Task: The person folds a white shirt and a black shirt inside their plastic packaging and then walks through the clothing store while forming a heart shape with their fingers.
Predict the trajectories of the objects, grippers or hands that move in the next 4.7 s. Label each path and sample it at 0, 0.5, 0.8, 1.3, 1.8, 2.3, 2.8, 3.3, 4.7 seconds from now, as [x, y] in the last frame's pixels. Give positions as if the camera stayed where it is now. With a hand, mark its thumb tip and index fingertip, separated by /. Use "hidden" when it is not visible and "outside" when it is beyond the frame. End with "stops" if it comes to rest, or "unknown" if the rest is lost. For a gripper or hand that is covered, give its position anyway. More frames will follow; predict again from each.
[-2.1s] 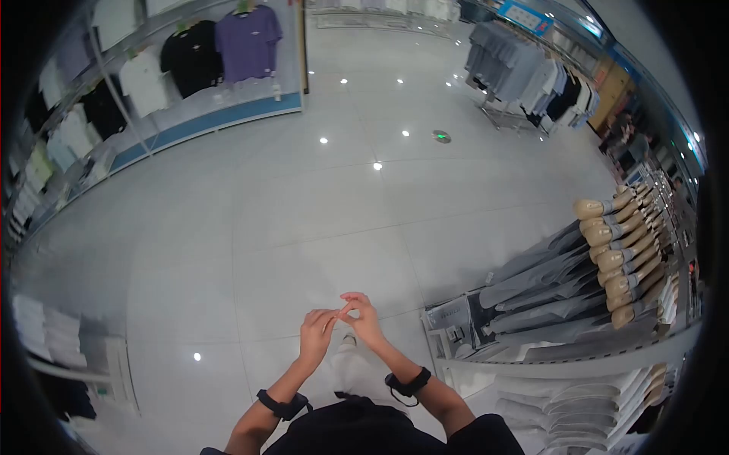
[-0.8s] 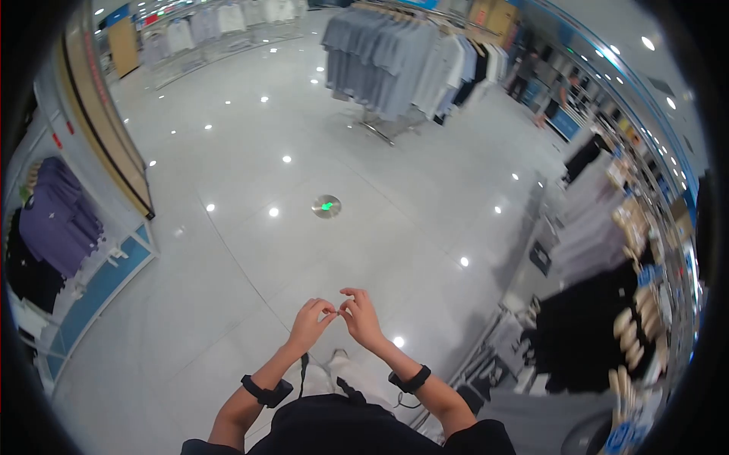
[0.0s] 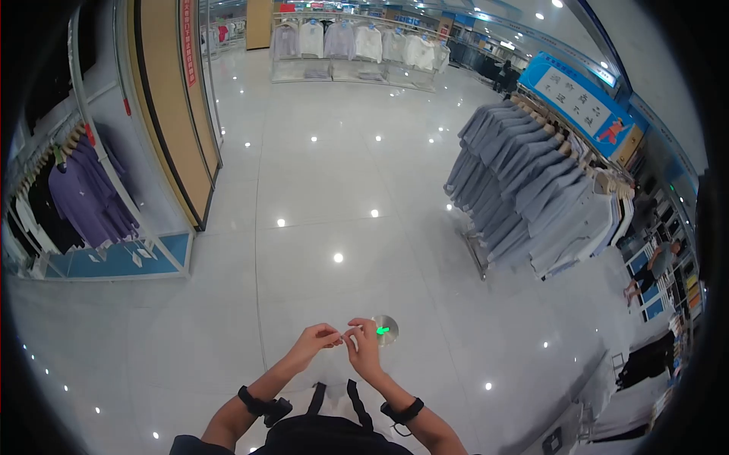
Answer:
left hand: [336, 334]/[338, 335] [387, 219]/[385, 220] [394, 178]/[392, 178] [376, 111]/[374, 110] [351, 90]/[350, 90] [343, 85]/[343, 86] [363, 118]/[363, 116] [348, 220]/[350, 221] unknown
right hand: [345, 337]/[348, 336] [391, 218]/[393, 213] [397, 176]/[398, 174] [377, 115]/[377, 112] [349, 92]/[349, 90] [341, 85]/[341, 85] [360, 115]/[358, 114] [321, 208]/[318, 208] unknown

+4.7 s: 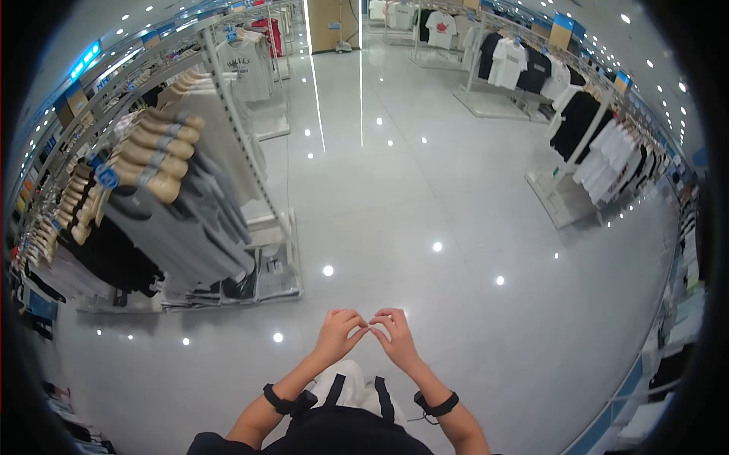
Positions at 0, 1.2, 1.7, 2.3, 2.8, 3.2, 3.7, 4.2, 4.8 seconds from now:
left hand: [367, 330]/[363, 327] [384, 61]/[383, 60] [382, 37]/[381, 36] [386, 26]/[385, 25] [382, 21]/[382, 21] [382, 20]/[382, 20] [381, 16]/[381, 16] stops
right hand: [373, 330]/[376, 325] [426, 17]/[420, 12] [399, 18]/[397, 15] [387, 28]/[386, 27] [383, 22]/[383, 21] [383, 20]/[383, 20] [382, 17]/[382, 17] stops

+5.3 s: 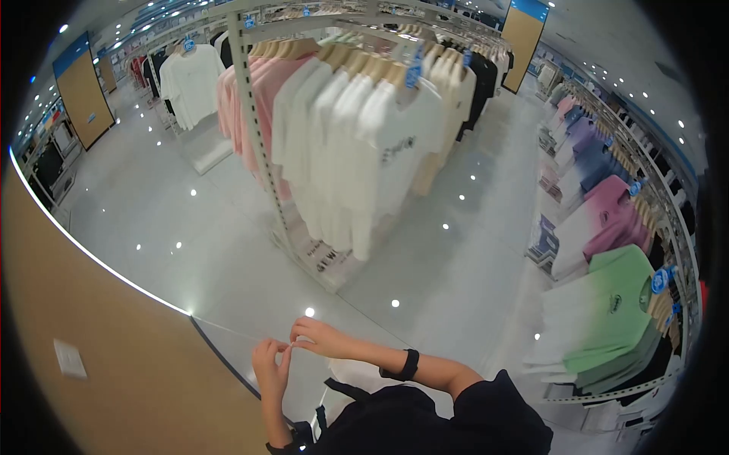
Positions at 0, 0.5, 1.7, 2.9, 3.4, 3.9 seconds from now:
left hand: [291, 349]/[285, 350] [152, 184]/[150, 185] [116, 114]/[116, 115] [105, 99]/[104, 100] [104, 95]/[103, 96] [102, 91]/[101, 91]
right hand: [297, 345]/[297, 339] [156, 184]/[157, 180] [118, 113]/[117, 113] [106, 99]/[106, 99] [104, 95]/[105, 95] [102, 91]/[102, 91]

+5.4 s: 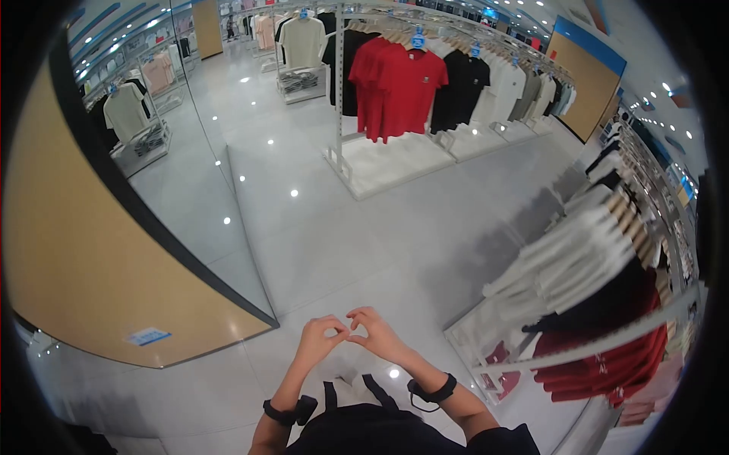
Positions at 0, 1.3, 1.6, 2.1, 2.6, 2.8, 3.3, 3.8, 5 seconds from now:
left hand: [346, 334]/[344, 333] [258, 75]/[258, 77] [260, 58]/[259, 59] [250, 46]/[250, 47] [236, 43]/[235, 43] [227, 41]/[227, 41] [215, 42]/[214, 42] [213, 39]/[213, 40] [204, 37]/[204, 37]
right hand: [347, 339]/[357, 331] [258, 74]/[258, 72] [260, 57]/[261, 56] [250, 47]/[251, 46] [236, 43]/[236, 42] [228, 42]/[228, 41] [215, 42]/[214, 42] [213, 41]/[214, 41] [205, 38]/[205, 38]

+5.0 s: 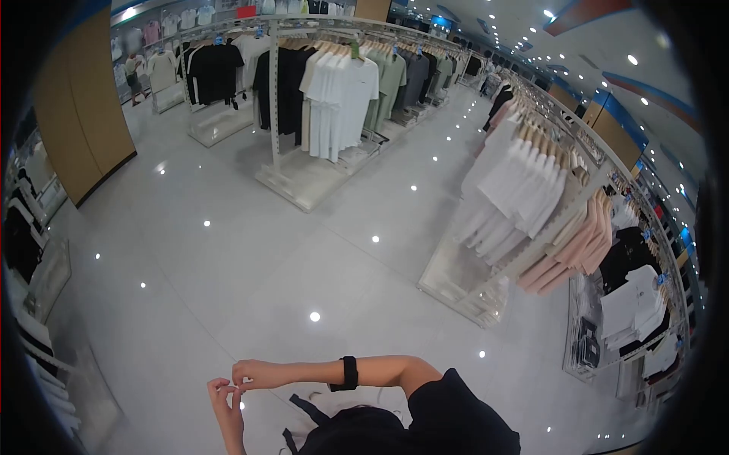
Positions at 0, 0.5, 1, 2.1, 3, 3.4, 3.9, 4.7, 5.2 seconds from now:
left hand: [241, 391]/[236, 393] [133, 261]/[131, 260] [126, 204]/[124, 204] [175, 217]/[174, 219] [335, 139]/[337, 143] [399, 122]/[400, 126] [420, 104]/[421, 107] [445, 92]/[445, 93] [458, 79]/[458, 79]
right hand: [243, 391]/[245, 387] [135, 260]/[137, 258] [127, 205]/[129, 203] [241, 219]/[242, 223] [401, 134]/[401, 135] [439, 113]/[438, 115] [455, 98]/[455, 99] [466, 89]/[466, 90] [472, 89]/[472, 90]

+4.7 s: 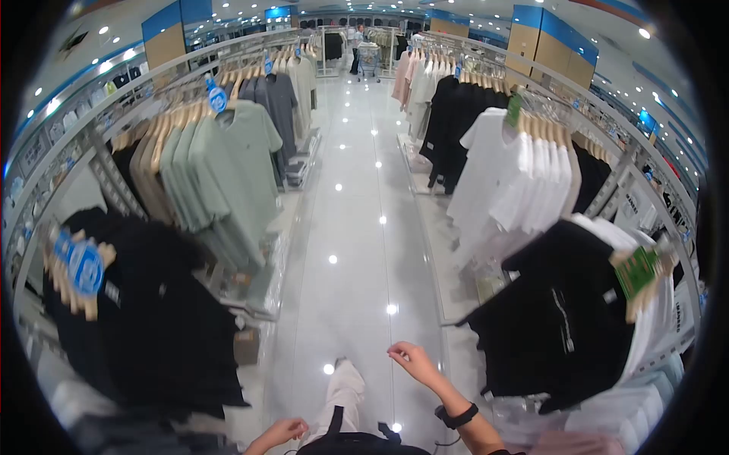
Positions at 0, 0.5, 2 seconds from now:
left hand: [303, 431]/[307, 430] [315, 177]/[317, 175] [343, 64]/[343, 67]
right hand: [391, 354]/[391, 351] [390, 198]/[391, 200] [367, 65]/[366, 66]

